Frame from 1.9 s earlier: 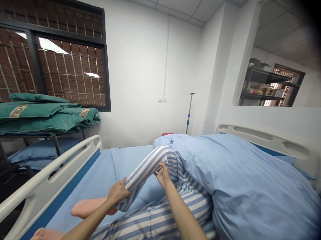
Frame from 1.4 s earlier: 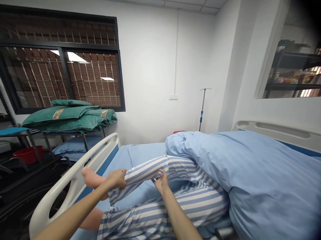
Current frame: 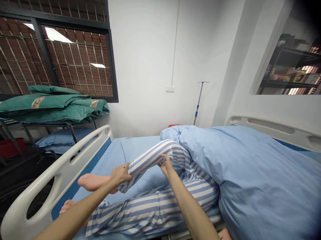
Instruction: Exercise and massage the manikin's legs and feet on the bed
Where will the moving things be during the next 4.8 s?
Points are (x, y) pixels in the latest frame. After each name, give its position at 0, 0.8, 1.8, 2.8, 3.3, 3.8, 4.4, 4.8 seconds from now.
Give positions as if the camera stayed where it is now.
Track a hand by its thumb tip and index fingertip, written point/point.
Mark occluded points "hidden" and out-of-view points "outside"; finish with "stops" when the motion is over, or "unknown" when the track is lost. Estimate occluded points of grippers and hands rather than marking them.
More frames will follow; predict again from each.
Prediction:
manikin's right leg in striped pajamas: (158, 151) (161, 148) (145, 167) (143, 177) stops
manikin's left leg in striped pajamas: (150, 210) (150, 210) (150, 210) (150, 210) (122, 226) outside outside outside
left hand: (128, 178)/(131, 167) (136, 176)/(137, 166) (108, 180)/(114, 172) (120, 203)/(124, 187) (103, 221)/(112, 205) (97, 236)/(107, 219) outside/(101, 229) outside/(106, 218)
right hand: (162, 155)/(162, 153) (164, 150)/(164, 149) (147, 170)/(146, 170) unknown

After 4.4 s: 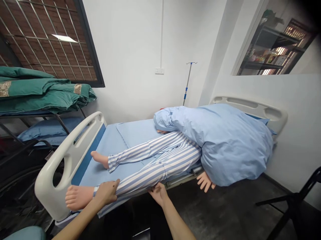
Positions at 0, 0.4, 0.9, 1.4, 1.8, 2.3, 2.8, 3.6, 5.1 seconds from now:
manikin's left leg in striped pajamas: (153, 175) (166, 162) (184, 143) (182, 144) (172, 150) (155, 164) (156, 166) (180, 143) (165, 155)
left hand: (113, 193)/(119, 184) (115, 190)/(121, 177) (144, 179)/(144, 166) (144, 178)/(146, 165) (129, 182)/(132, 168) (112, 184)/(118, 176) (112, 187)/(120, 177) (139, 174)/(139, 162) (119, 182)/(126, 170)
right hand: (157, 186)/(157, 185) (164, 178)/(164, 173) (182, 159)/(180, 151) (180, 156)/(181, 153) (172, 163)/(172, 159) (161, 176)/(161, 173) (162, 177)/(162, 174) (181, 155)/(180, 151) (170, 164)/(168, 161)

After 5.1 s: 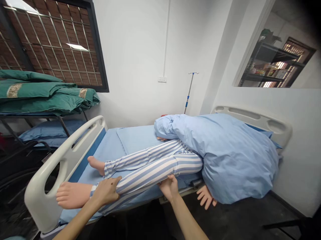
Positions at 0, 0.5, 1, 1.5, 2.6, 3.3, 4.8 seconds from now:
manikin's left leg in striped pajamas: (163, 168) (156, 176) (161, 172) (170, 159) (176, 155) (165, 167) (151, 176)
left hand: (113, 193)/(122, 179) (106, 196)/(113, 189) (110, 190)/(118, 180) (127, 186)/(132, 170) (145, 188)/(146, 173) (116, 191)/(123, 178) (115, 184)/(119, 175)
right hand: (168, 176)/(166, 173) (162, 185)/(159, 181) (168, 178)/(164, 172) (177, 166)/(176, 163) (181, 162)/(183, 162) (169, 174)/(167, 170) (151, 223)/(153, 222)

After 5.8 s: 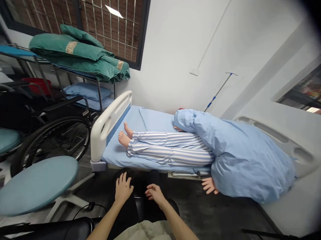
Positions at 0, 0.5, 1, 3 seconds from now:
left hand: (130, 186)/(131, 180) (127, 181)/(128, 179) (128, 184)/(129, 180) (122, 135)/(121, 135)
right hand: (149, 192)/(148, 189) (134, 133)/(134, 128) (130, 139)/(134, 135) (130, 137)/(130, 139)

